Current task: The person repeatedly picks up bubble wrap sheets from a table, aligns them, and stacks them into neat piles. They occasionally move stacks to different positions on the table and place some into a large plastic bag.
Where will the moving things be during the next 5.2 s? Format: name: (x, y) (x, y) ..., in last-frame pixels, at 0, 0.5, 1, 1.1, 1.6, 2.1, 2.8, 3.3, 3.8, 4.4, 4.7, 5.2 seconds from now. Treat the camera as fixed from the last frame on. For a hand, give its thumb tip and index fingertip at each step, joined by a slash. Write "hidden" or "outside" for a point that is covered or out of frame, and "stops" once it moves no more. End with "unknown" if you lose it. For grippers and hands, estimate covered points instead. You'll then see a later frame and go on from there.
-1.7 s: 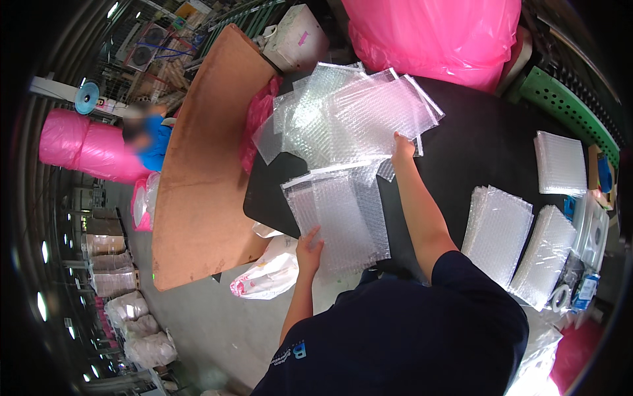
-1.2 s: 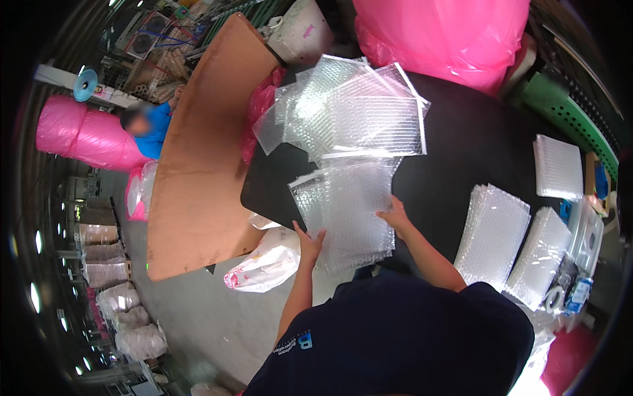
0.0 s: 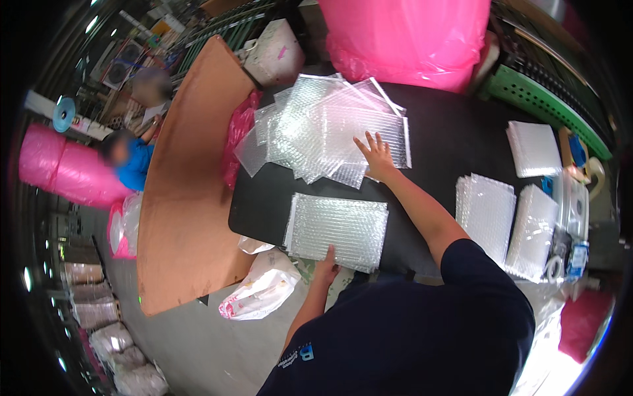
stack of bubble wrap bags: (336, 231) (347, 234) (347, 234) (347, 234) (347, 234) (347, 234) (347, 234) (347, 234) (347, 234) (345, 226) (342, 230) (344, 216)
bunch of bubble wrap bags: (364, 134) (345, 123) (317, 127) (319, 164) (305, 204) (270, 219) (305, 212) (337, 169) (364, 195) hidden hidden hidden
left hand: (330, 246)/(332, 249) (327, 268)/(332, 273) (298, 222)/(330, 220) (264, 213)/(307, 199) (321, 244)/(309, 229) (278, 252)/(260, 244) (292, 237)/(282, 228) (342, 236)/(300, 209) (333, 237)/(323, 228) (327, 251)/(331, 260) (348, 242)/(348, 243) (326, 256)/(313, 252)
right hand: (368, 164)/(356, 138) (370, 135)/(346, 130) (369, 122)/(352, 113) (368, 152)/(347, 154) (357, 225)/(345, 199) (352, 161)/(359, 160) (384, 129)/(376, 122) (371, 180)/(364, 157) (373, 169)/(361, 167) (363, 211)/(347, 193) (349, 215)/(344, 198) (367, 224)/(358, 186)

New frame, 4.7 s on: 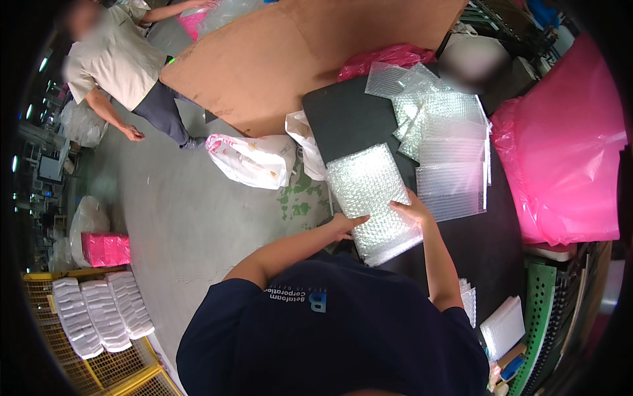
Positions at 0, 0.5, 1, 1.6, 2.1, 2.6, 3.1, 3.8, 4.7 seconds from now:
stack of bubble wrap bags: (374, 204) (401, 203) (401, 227) (404, 231) (404, 234) (501, 224) (499, 243) (511, 247) (511, 247)
stack of bubble wrap bags: hidden hidden hidden hidden hidden hidden (463, 194) (447, 195) (438, 209)
left hand: (369, 217)/(363, 216) (346, 205)/(337, 189) (380, 230)/(415, 203) (386, 232)/(420, 209) (380, 229)/(409, 210) (430, 235)/(448, 233) (424, 203)/(434, 192) (436, 184)/(448, 151) (429, 162)/(429, 162)
right hand: (391, 204)/(399, 189) (408, 230)/(436, 204) (395, 250)/(426, 212) (442, 278)/(441, 265) (430, 268)/(451, 259) (487, 251)/(497, 247) (493, 259)/(496, 271) (434, 245)/(449, 248) (426, 230)/(435, 227)

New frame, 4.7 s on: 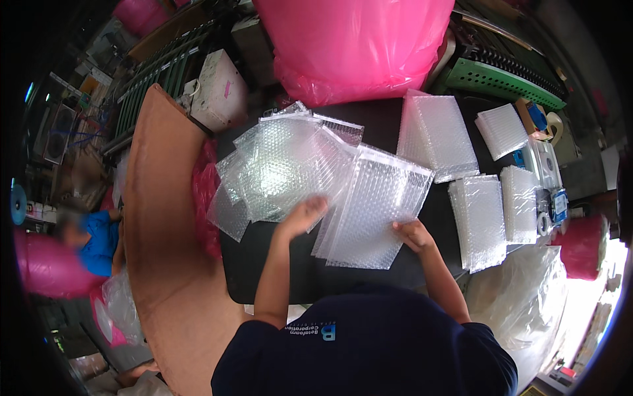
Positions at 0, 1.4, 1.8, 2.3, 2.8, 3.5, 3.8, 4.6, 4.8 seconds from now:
stack of bubble wrap bags: (438, 136) (438, 136) (438, 136) (438, 136) (438, 136) (433, 129) (426, 128) stops
stack of bubble wrap bags: (376, 208) (397, 221) (396, 204) (391, 207) (356, 248) (272, 271) (275, 266) stops
left hand: (325, 207)/(323, 200) (351, 251)/(358, 227) (348, 199)/(340, 183) (336, 207)/(338, 198) (334, 254)/(327, 236) (265, 286)/(257, 284) (267, 284)/(249, 290) (296, 180)/(276, 157) (296, 167)/(277, 152)
right hand: (393, 227)/(392, 211) (414, 226)/(401, 208) (417, 227)/(415, 212) (407, 234)/(406, 218) (372, 248)/(369, 228) (431, 151)/(433, 156) (414, 152)/(409, 164) (342, 194)/(350, 187) (343, 183)/(352, 176)

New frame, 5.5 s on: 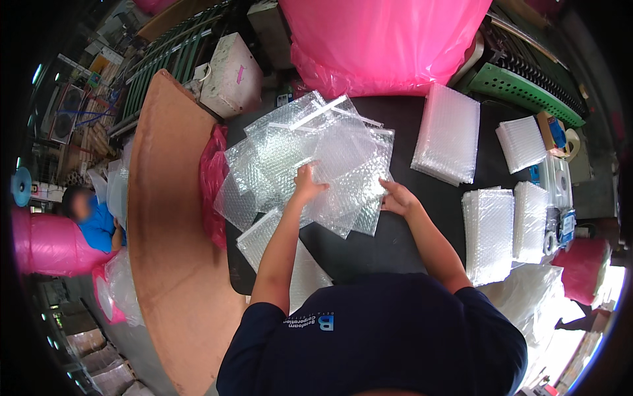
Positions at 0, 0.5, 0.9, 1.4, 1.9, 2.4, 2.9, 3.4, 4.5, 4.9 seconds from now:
stack of bubble wrap bags: (289, 262) (289, 262) (289, 262) (289, 262) (289, 262) (289, 262) (289, 262) (286, 259) (363, 281) (391, 244)
bunch of bubble wrap bags: (348, 178) (361, 192) (370, 165) (377, 175) (381, 209) (380, 248) (281, 251) hidden hidden hidden
left hand: (326, 185)/(314, 161) (326, 180)/(313, 157) (325, 159)/(319, 147) (335, 211)/(330, 177) (365, 234)/(360, 217) (334, 229)/(335, 217) (272, 268)/(259, 263) (296, 274)/(284, 264) (343, 275)/(334, 239) (296, 166)/(271, 149)
right hand: (385, 176)/(369, 178) (387, 196)/(386, 195) (393, 182)/(393, 168) (406, 201)/(423, 170) (398, 230)/(406, 207) (403, 222)/(393, 225) (297, 236)/(294, 219) (305, 254)/(306, 240) (384, 264)/(369, 239) (406, 228)/(391, 198)

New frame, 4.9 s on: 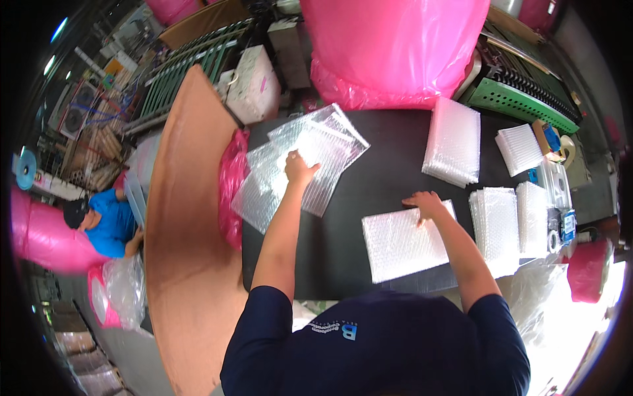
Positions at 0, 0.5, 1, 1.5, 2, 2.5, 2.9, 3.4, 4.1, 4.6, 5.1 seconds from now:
bunch of large bubble wrap bags: (316, 158) (327, 158) (319, 139) (318, 173) (315, 171) (306, 153) (316, 217) (301, 239) (339, 211) (319, 221) (521, 176)
small bubble wrap bag: (256, 201) (256, 201) (256, 201) (256, 201) (256, 201) (256, 201) (256, 201) (256, 201) (254, 158) hidden hidden
left hand: (319, 167)/(297, 150) (322, 165)/(313, 147) (308, 137)/(302, 119) (303, 178)/(295, 136) (302, 170)/(291, 145) (292, 159)/(283, 137) (285, 234)/(260, 206) (276, 238)/(280, 232) (237, 183)/(229, 177) (278, 204)/(284, 200) (328, 246)/(319, 234)
right hand: (420, 229)/(406, 201) (422, 236)/(413, 211) (422, 237)/(412, 212) (422, 237)/(412, 211) (424, 236)/(414, 210) (423, 235)/(413, 208) (336, 236)/(331, 194) (330, 247)/(328, 232) (356, 220)/(358, 210) (353, 212)/(344, 204) (530, 203)/(543, 184)

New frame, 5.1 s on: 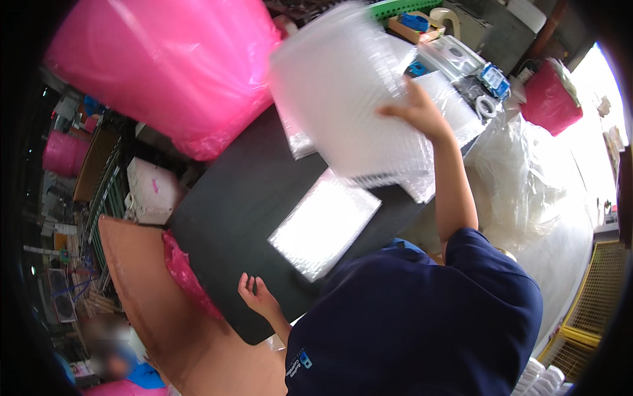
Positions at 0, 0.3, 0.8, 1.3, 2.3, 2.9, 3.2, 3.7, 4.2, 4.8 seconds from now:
stack of bubble wrap bags: (299, 139) (299, 139) (299, 139) (299, 139) (299, 139) (299, 139) (299, 139) (306, 112) (286, 125) (274, 166)
stack of bubble wrap bags: (324, 224) (324, 224) (324, 224) (317, 228) (238, 226) (190, 235) (187, 239) (181, 235) stops
bunch of large bubble wrap bags: (348, 99) (450, 75) (454, 66) (459, 74) stops
left hand: (255, 281)/(243, 277) (280, 263)/(267, 261) (276, 275)/(262, 279) (292, 250)/(293, 256) (238, 270)/(224, 265) (193, 257)/(200, 255) (187, 269)/(200, 274) (281, 130)/(275, 143) (289, 175)/(270, 160) (276, 214)/(238, 213)
right hand: (380, 113)/(388, 80) (470, 83)/(465, 83) (465, 75)/(468, 85) (338, 212)/(351, 180) (284, 194)/(277, 165) (343, 187)/(348, 178) (341, 118)/(349, 109) (327, 117)/(349, 113) (317, 157)/(319, 132) (310, 189)/(303, 163)

